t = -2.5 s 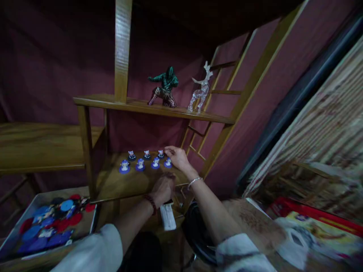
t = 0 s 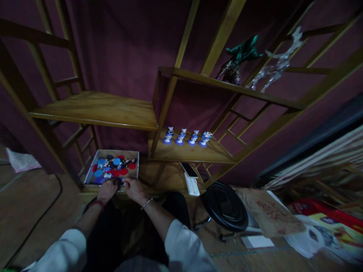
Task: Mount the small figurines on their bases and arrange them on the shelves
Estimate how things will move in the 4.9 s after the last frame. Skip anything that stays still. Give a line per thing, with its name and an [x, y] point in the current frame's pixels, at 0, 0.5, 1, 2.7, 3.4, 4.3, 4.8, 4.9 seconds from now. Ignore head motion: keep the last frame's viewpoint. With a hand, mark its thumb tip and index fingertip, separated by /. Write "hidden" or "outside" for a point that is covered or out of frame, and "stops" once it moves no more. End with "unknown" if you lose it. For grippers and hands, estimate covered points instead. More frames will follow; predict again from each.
left hand: [116, 182]/[117, 183] [106, 180]/[107, 175] [104, 177]/[106, 175] [113, 173]/[114, 175] [114, 172]/[116, 174] [112, 174]/[115, 174] [110, 172]/[112, 172] [107, 171]/[109, 172]
right hand: [125, 184]/[120, 181] [124, 181]/[120, 180] [124, 180]/[120, 178] [118, 181]/[121, 177] [123, 176]/[122, 170] [123, 171]/[126, 168] [121, 173]/[124, 170] [121, 173]/[124, 171]

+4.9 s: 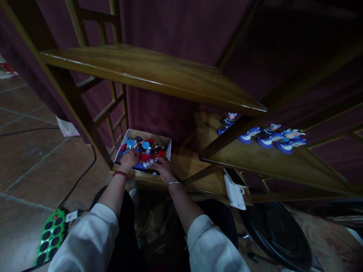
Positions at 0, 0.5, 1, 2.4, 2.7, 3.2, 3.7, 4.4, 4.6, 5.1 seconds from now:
left hand: [136, 156]/[138, 156] [133, 155]/[134, 150] [138, 155]/[136, 149] [135, 155]/[139, 153] [134, 157]/[137, 153] [143, 154]/[145, 154] [143, 155]/[146, 156] [144, 156]/[146, 156] [144, 157]/[147, 156] [146, 154]/[148, 152]
right hand: [152, 161]/[154, 159] [151, 161]/[152, 160] [151, 162]/[151, 159] [151, 163]/[151, 160] [152, 165]/[151, 160] [153, 167]/[149, 162] [153, 152]/[152, 149] [153, 150]/[150, 148] [150, 150]/[149, 149] unknown

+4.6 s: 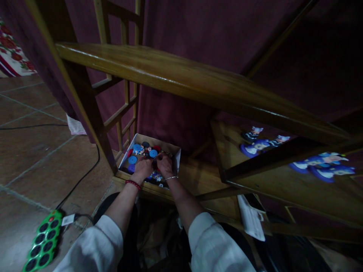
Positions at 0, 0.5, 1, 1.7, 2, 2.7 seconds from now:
left hand: [151, 166]/[153, 165] [152, 163]/[155, 161] [152, 163]/[156, 161] [145, 157]/[145, 153] [145, 157]/[146, 154] [149, 160]/[150, 157]

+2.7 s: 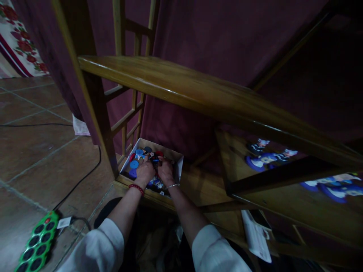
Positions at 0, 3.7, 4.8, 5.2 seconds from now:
left hand: [151, 165]/[152, 163] [147, 158]/[150, 153] [146, 162]/[144, 158] [146, 159]/[145, 155]
right hand: [160, 163]/[157, 157] [166, 165]/[165, 163] [167, 169]/[166, 165] [166, 171]/[165, 165]

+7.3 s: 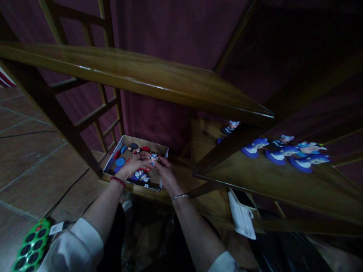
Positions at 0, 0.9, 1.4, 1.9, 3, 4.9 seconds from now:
left hand: [153, 160]/[151, 157] [149, 164]/[148, 161] [143, 160]/[146, 160] unknown

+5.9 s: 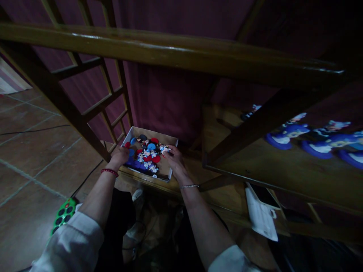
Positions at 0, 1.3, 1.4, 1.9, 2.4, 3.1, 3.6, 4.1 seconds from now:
round purple-blue figurine base: hidden hidden [146, 151] [157, 150] stops
left hand: [127, 155]/[129, 154] [143, 146]/[142, 147] [148, 146]/[146, 147] [156, 149]/[157, 147] [158, 149]/[159, 148] [158, 147]/[159, 148] stops

